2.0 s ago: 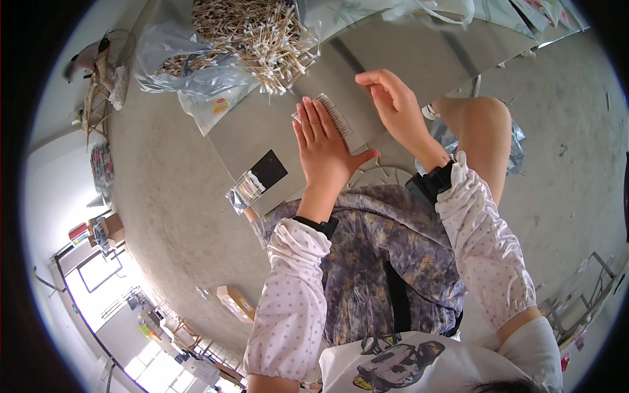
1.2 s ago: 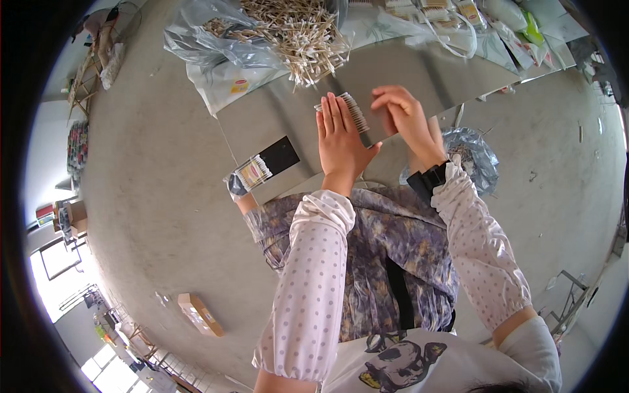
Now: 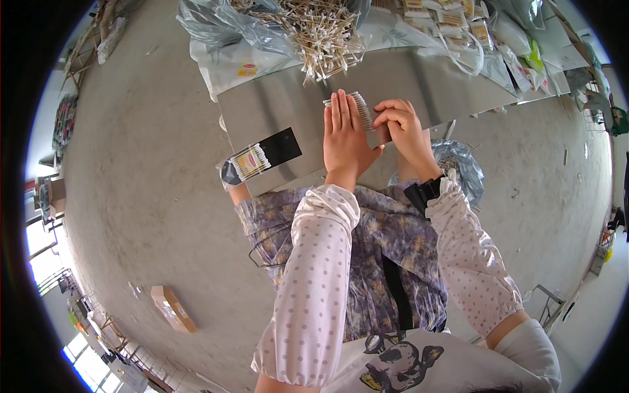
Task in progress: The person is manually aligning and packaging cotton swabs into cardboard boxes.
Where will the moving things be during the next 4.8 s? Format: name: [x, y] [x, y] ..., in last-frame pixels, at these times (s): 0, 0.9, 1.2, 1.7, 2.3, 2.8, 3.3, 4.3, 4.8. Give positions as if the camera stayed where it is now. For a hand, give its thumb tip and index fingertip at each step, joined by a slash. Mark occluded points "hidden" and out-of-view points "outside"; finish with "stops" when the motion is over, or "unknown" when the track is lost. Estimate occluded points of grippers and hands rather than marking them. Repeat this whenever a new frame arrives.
bunch of cotton swabs: hidden hidden hidden hidden hidden hidden hidden [345, 95] [348, 78]
right hand: [387, 120]/[376, 124] [379, 110]/[375, 117] [383, 108]/[378, 114] [383, 106]/[376, 112] [383, 103]/[374, 109] [383, 103]/[375, 109] [381, 102]/[373, 104] [363, 97]/[362, 95] [398, 91]/[386, 87]

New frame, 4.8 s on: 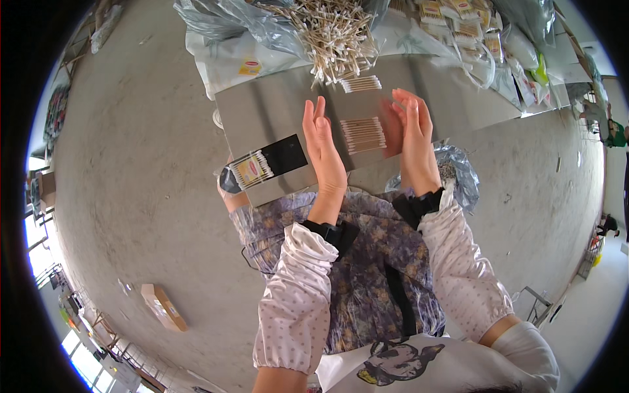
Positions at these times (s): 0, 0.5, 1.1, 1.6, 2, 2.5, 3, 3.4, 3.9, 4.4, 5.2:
row of cotton swabs: [363, 135] [346, 138] [337, 143] [327, 145] [309, 147] [284, 157] [279, 159] hidden hidden hidden hidden
bunch of cotton swabs: [361, 84] [361, 84] [361, 84] [361, 84] [361, 84] [361, 84] [361, 84] [361, 84] [361, 84] [361, 84] [345, 120]
left hand: [324, 116]/[310, 101] [293, 132]/[300, 113] [334, 168]/[336, 165] [296, 169]/[293, 160] [221, 166]/[211, 166] [230, 151]/[237, 160] [234, 146]/[245, 155] [236, 145]/[250, 152] [241, 144]/[253, 157] [230, 151]/[242, 160] [316, 87]/[306, 81]
right hand: [410, 100]/[396, 94] [375, 106]/[356, 100] [340, 117]/[333, 89] [327, 124]/[317, 95] [308, 124]/[297, 95] [278, 135]/[268, 107] [280, 132]/[267, 107] unknown

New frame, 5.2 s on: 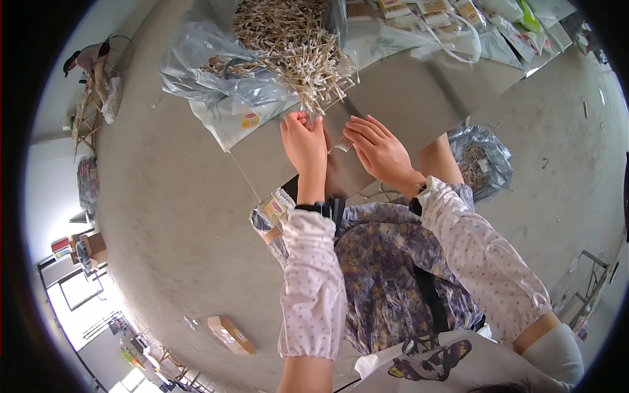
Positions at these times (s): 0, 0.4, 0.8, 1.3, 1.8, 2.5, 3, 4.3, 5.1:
bunch of cotton swabs: [345, 143] [348, 143] [337, 143] [353, 137] [346, 138] [346, 139] [343, 143] [325, 144] [350, 142]
single cotton swab: [309, 117] [336, 142] hidden hidden hidden hidden hidden hidden hidden
left hand: [316, 117]/[305, 115] [339, 154]/[333, 151] [492, 178]/[492, 159] [324, 121]/[320, 112] [338, 161]/[333, 145] [341, 151]/[337, 132] [338, 154]/[337, 141] [312, 158]/[312, 150] [348, 149]/[343, 137]
right hand: [357, 148]/[346, 129] [355, 146]/[347, 126] [339, 151]/[330, 128] [353, 145]/[350, 129] [355, 145]/[350, 126] [358, 146]/[348, 122] [354, 150]/[345, 132] [360, 144]/[355, 133] [362, 141]/[354, 125]

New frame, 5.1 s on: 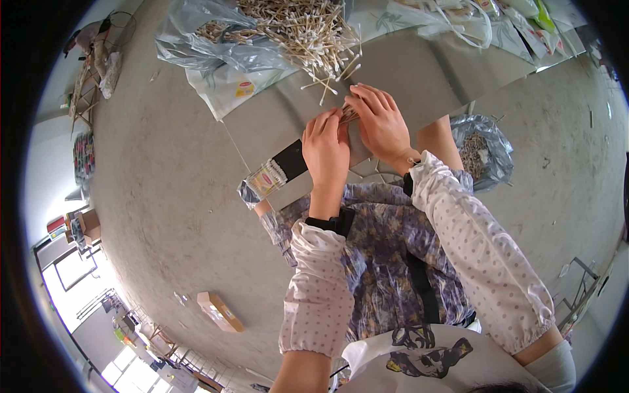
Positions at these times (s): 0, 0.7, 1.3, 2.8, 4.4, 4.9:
bunch of cotton swabs: [346, 116] [346, 135] [343, 136] [339, 128] [332, 128] [347, 150]
left hand: [343, 125]/[339, 111] [338, 145]/[338, 133] [362, 146]/[328, 120] [365, 142]/[322, 114] [373, 152]/[329, 122] [384, 172]/[341, 138]
right hand: [359, 117]/[351, 100] [374, 106]/[368, 91] [358, 97]/[355, 85] [362, 99]/[359, 93] [356, 112]/[340, 103] [415, 148]/[405, 143]

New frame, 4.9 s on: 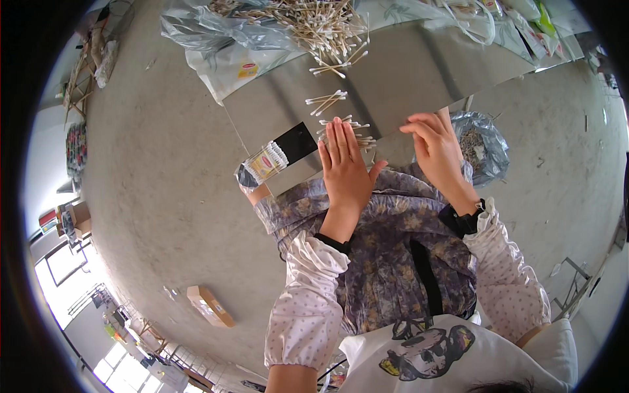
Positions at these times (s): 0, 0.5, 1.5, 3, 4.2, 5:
bunch of cotton swabs: [349, 137] [351, 133] [345, 120] [347, 118] [340, 113] [340, 113]
small cluster of cotton swabs: [326, 101] [335, 90] [363, 70] stops
left hand: [385, 160]/[344, 123] [389, 156]/[346, 120] [325, 126]/[326, 110] [330, 131]/[323, 112] [349, 148]/[340, 150] [350, 145]/[341, 147]
right hand: [418, 136]/[409, 131] [346, 89]/[342, 85] [377, 76]/[374, 73] [467, 115]/[463, 109] [484, 148]/[488, 133] [433, 148]/[431, 129]

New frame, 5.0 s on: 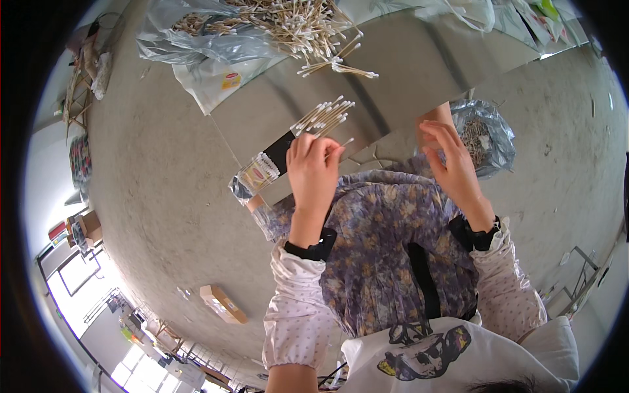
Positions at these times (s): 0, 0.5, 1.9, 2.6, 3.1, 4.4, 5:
bunch of cotton swabs: [322, 117] [324, 113] [332, 112] [328, 108] [337, 129] [330, 110] [318, 114]
left hand: [341, 149]/[332, 152] [362, 109]/[303, 97] [385, 133]/[330, 104] [365, 132]/[323, 102] [386, 158]/[337, 123] [280, 128]/[265, 111] [300, 128]/[280, 110]
right hand: [429, 148]/[426, 128] [422, 145]/[419, 123] [373, 83]/[362, 78] [370, 85]/[360, 81] [369, 86]/[360, 83] [369, 84]/[366, 69] [349, 87]/[343, 73]

